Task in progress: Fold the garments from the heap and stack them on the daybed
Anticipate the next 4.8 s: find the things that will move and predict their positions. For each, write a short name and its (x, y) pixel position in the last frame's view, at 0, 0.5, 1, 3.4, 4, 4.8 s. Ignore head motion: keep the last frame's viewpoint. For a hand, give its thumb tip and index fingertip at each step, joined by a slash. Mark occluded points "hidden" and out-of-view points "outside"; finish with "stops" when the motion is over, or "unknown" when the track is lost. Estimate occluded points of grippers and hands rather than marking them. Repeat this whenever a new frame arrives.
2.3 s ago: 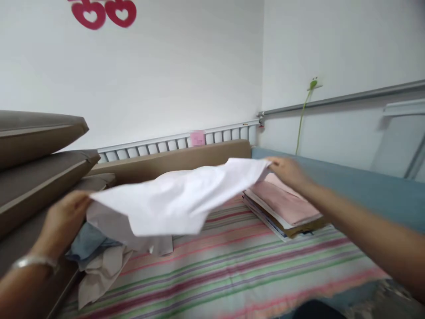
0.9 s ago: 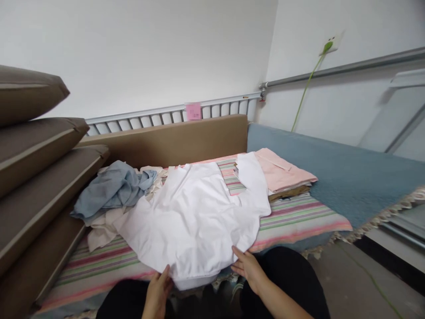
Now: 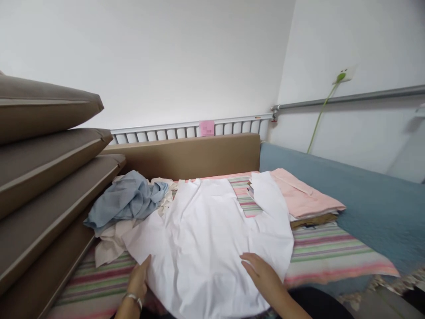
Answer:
white shirt: (207, 244) (201, 238) (207, 236) (213, 223) (208, 245) (211, 247)
right hand: (243, 264)/(239, 262) (235, 258)/(232, 246) (251, 237)/(248, 228) (253, 234)/(248, 225) (240, 243)/(236, 233) (257, 261)/(253, 248)

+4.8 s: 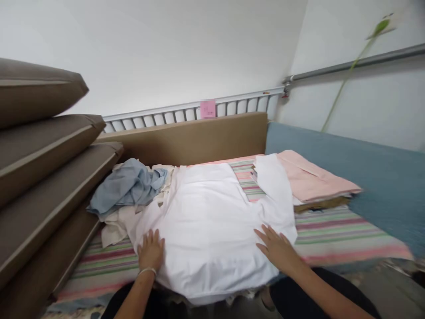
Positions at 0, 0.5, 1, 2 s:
white shirt: (209, 230) (205, 219) (209, 206) (210, 213)
left hand: (161, 239)/(157, 230) (178, 216)/(174, 209) unknown
right hand: (255, 243)/(252, 231) (227, 215)/(225, 206) (226, 190)/(226, 185) (224, 169)/(226, 166)

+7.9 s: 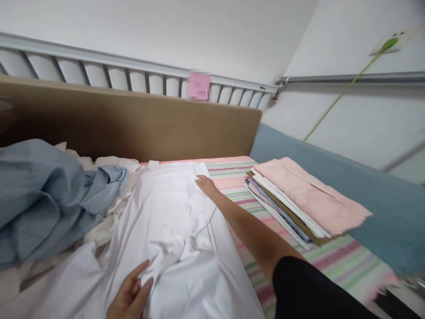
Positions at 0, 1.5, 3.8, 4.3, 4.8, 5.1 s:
white shirt: (173, 248) outside outside outside (179, 305) (178, 306)
right hand: (198, 183)/(197, 179) outside outside (247, 297)/(249, 304) (230, 233)/(228, 233) (221, 253)/(219, 233)

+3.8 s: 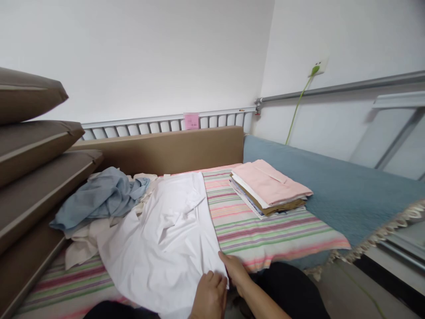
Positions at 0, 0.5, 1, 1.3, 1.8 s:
white shirt: (166, 241) (169, 240) (173, 235) (173, 236) (169, 234)
left hand: (222, 287)/(230, 279) (222, 286)/(229, 279) (227, 285)/(228, 279) (228, 286)/(226, 281) (184, 227)/(188, 220)
right hand: (217, 250)/(217, 263) (211, 237)/(212, 242) (209, 210)/(209, 212) (200, 219)/(201, 210) (201, 235)/(200, 222)

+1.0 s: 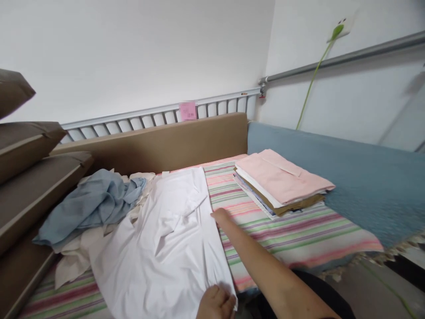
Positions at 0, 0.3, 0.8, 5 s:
white shirt: (171, 244) (171, 245) (166, 244) (184, 207)
left hand: (235, 307)/(236, 297) (237, 306)/(234, 297) (182, 236)/(186, 227) (202, 175)/(200, 174)
right hand: (211, 211)/(211, 213) (201, 223)/(203, 212) (203, 242)/(202, 227) unknown

